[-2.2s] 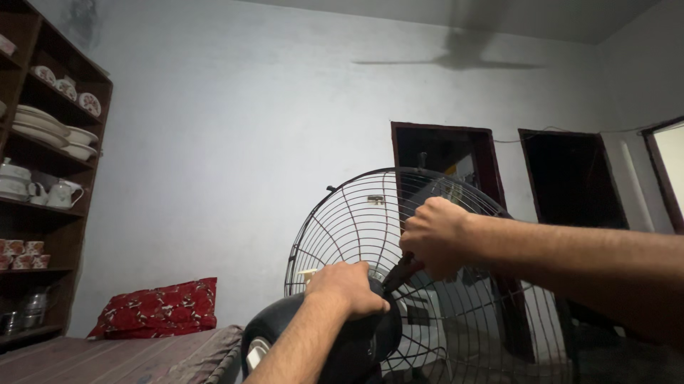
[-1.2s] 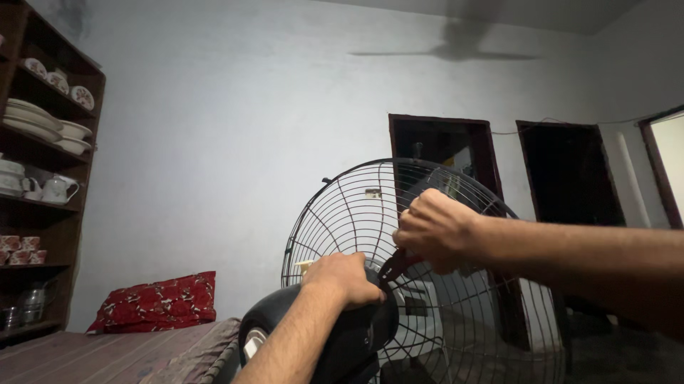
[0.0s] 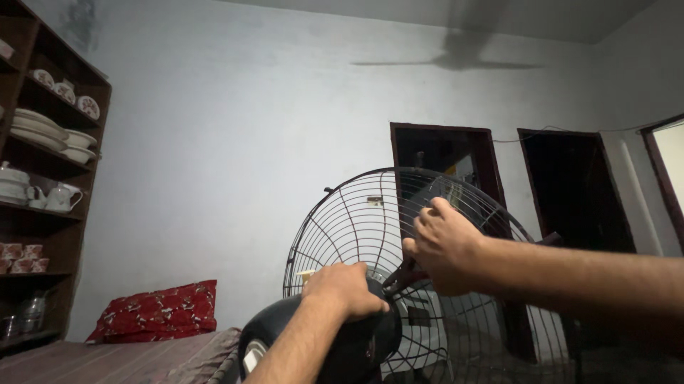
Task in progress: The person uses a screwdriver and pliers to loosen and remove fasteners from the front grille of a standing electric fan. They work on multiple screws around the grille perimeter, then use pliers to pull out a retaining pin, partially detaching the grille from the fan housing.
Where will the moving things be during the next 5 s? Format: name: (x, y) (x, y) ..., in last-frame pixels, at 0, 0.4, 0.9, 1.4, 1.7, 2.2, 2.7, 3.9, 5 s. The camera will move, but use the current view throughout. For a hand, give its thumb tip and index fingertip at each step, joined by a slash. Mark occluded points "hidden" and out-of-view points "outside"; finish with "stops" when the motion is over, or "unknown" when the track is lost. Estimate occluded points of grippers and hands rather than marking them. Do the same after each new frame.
red-handled pliers: (406, 275) (404, 271) (407, 273) (434, 275) (432, 347) (431, 343) (418, 348) stops
left hand: (387, 311)/(361, 280) (385, 312)/(361, 283) (386, 309)/(364, 282) (367, 293)/(365, 286) (365, 288)/(364, 283) (360, 290)/(359, 283) (362, 288)/(361, 283) stops
right hand: (427, 274)/(429, 242) (434, 260)/(446, 253) (425, 272)/(428, 238) (447, 302)/(460, 310) (427, 370)/(434, 372) (421, 371)/(423, 373) (409, 376)/(415, 381) (401, 376)/(406, 380) (405, 370)/outside

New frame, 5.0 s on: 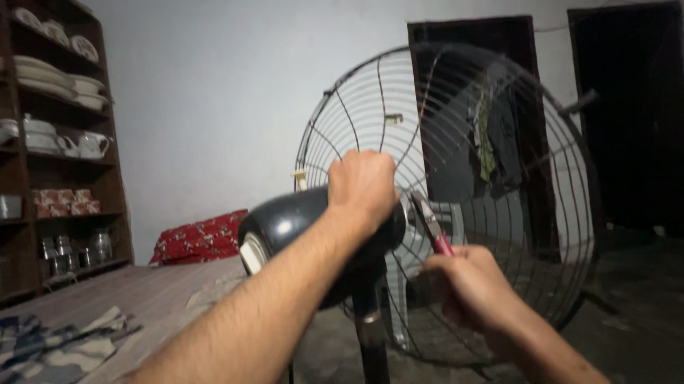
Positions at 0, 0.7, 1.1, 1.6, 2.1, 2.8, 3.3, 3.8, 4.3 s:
red-handled pliers: (438, 240) (440, 241) (437, 239) (437, 241) (437, 240) (437, 240) (436, 240) (451, 240) (456, 240)
left hand: (381, 184)/(379, 180) (377, 184)/(374, 183) (373, 178)/(372, 179) (377, 179)/(375, 177) (381, 179)/(379, 176) (375, 176)/(375, 178) (377, 178)/(376, 175) (424, 206)/(423, 203) (422, 211)/(421, 210)
right hand: (426, 262)/(432, 277) (425, 263)/(444, 276) (423, 264)/(443, 275) (424, 267)/(441, 275) (423, 265)/(442, 275) (424, 267)/(443, 277) (421, 264)/(441, 275) (434, 231)/(422, 241) (440, 217)/(426, 228)

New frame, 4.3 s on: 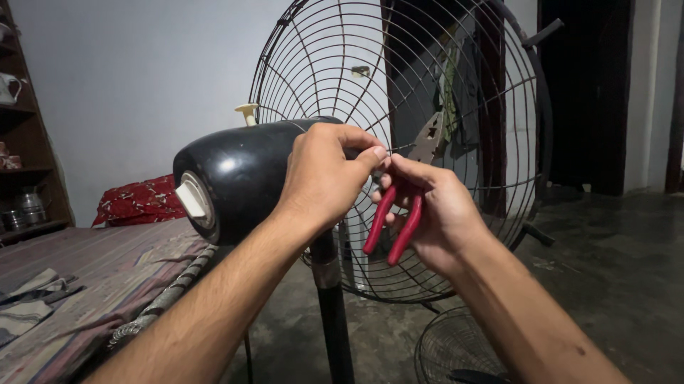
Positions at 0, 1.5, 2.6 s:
red-handled pliers: (411, 179) (425, 189) (441, 170)
small metal screw: (387, 154) (395, 144) (403, 125)
left hand: (377, 148)/(377, 148) (387, 145)/(392, 138) (397, 132)/(397, 122)
right hand: (396, 155)/(382, 167) (407, 149)/(405, 169) (420, 128)/(414, 141)

